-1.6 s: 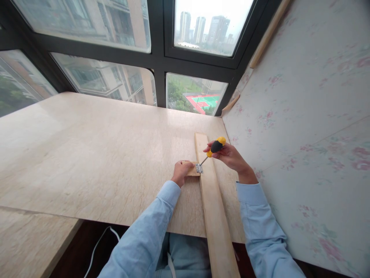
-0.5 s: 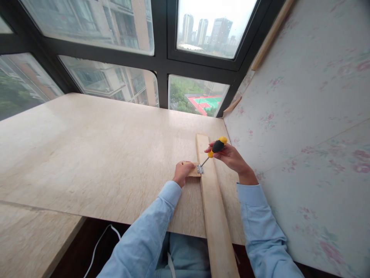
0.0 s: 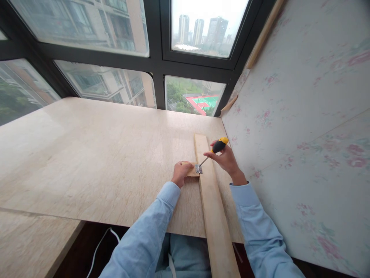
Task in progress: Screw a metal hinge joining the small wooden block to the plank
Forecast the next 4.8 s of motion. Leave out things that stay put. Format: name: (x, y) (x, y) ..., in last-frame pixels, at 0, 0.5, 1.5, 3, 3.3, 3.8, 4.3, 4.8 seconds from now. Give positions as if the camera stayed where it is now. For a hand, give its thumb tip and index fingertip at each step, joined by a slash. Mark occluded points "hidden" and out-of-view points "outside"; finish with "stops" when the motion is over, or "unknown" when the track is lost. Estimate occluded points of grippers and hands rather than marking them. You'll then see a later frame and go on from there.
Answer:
right hand: (205, 155)/(212, 147) (214, 152)/(213, 141) (210, 153)/(218, 149) (209, 154)/(217, 150) (214, 156)/(213, 148) (206, 156)/(208, 152) stops

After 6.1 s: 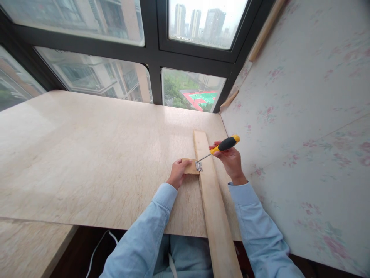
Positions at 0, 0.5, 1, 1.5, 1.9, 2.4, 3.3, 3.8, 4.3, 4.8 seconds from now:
yellow and black screwdriver: (220, 148) (218, 149) (219, 151) (219, 150) (219, 151) (218, 149) (221, 149) (220, 147) (236, 148) (225, 163)
right hand: (213, 151)/(215, 144) (212, 154)/(212, 144) (214, 155)/(213, 144) (214, 155)/(213, 144) (210, 156)/(213, 149) (212, 153)/(215, 137) (208, 151)/(216, 147) (212, 151)/(217, 145) (239, 140)/(236, 143) (220, 162)/(222, 163)

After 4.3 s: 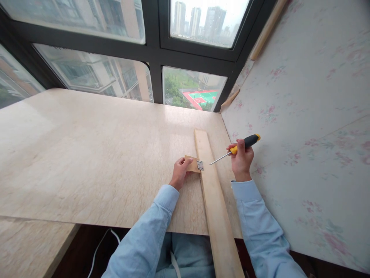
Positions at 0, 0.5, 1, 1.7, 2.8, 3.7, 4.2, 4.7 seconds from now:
yellow and black screwdriver: (238, 148) (227, 162) (229, 170) (229, 172) stops
small wooden block with hinge: (193, 164) (190, 164) (202, 161) (208, 166) (208, 167) (201, 163) (213, 165) (194, 163)
long wooden plank: (214, 199) (214, 199) (214, 199) (214, 199) (211, 199) (199, 200) (209, 193) (211, 192)
left hand: (194, 158)/(192, 160) (195, 165)/(189, 158) (207, 182)/(202, 158) (208, 183)/(209, 169) (202, 180)/(198, 181) (198, 183)/(197, 170) (208, 189)/(205, 170) (204, 180)/(204, 169)
right hand: (240, 139)/(237, 142) (221, 161)/(223, 162) (226, 170)/(226, 169) (226, 172)/(227, 172) (209, 187)/(215, 173) (208, 183)/(210, 173) (217, 176)/(225, 161) (190, 172)/(188, 157)

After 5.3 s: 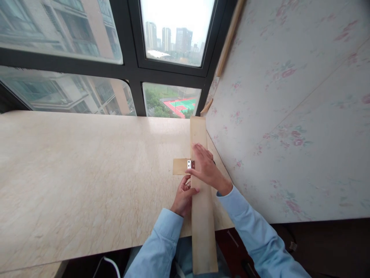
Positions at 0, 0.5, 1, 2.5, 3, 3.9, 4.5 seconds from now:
small wooden block with hinge: (182, 166) (175, 167) (179, 168) (193, 172) (182, 174) (188, 175) (198, 176)
long wooden plank: (202, 195) (200, 196) (205, 196) (202, 203) (208, 197) (206, 200) (204, 202)
left hand: (201, 189)/(195, 176) (196, 185)/(189, 173) (181, 177)/(180, 174) (195, 183)/(194, 163) (182, 184)/(173, 161) (197, 185)/(187, 161) (198, 187)/(192, 161)
right hand: (187, 168)/(191, 145) (198, 172)/(196, 174) (205, 173)/(204, 175) (201, 184)/(196, 182) (211, 181)/(205, 176) (208, 185)/(203, 178) (206, 186)/(201, 180)

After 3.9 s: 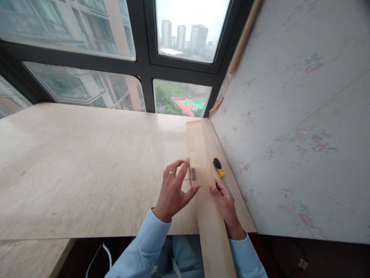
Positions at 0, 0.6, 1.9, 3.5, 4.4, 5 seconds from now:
small wooden block with hinge: (190, 173) (201, 175) (187, 174) (186, 169) stops
left hand: (198, 184)/(189, 158) (199, 186)/(195, 159) (190, 186)/(183, 172) (184, 170)/(179, 167) stops
right hand: (210, 185)/(206, 178) (208, 186)/(203, 180) (217, 184)/(213, 177) (210, 176)/(208, 176) unknown

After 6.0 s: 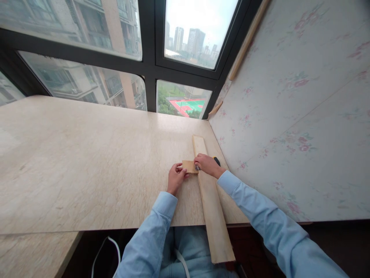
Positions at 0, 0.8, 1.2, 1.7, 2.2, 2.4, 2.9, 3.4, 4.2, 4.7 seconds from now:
yellow and black screwdriver: (218, 163) (218, 163) (218, 163) (221, 170) (238, 152) (232, 150) (225, 146) (221, 143) (215, 142) (217, 139)
right hand: (196, 163)/(195, 165) (199, 161)/(197, 161) (214, 166)/(218, 163) (217, 170)/(220, 168) (228, 154)/(231, 149) (221, 152)/(225, 144) (214, 151)/(217, 147) (212, 152)/(215, 146) (207, 151)/(214, 141) (206, 151)/(207, 146)

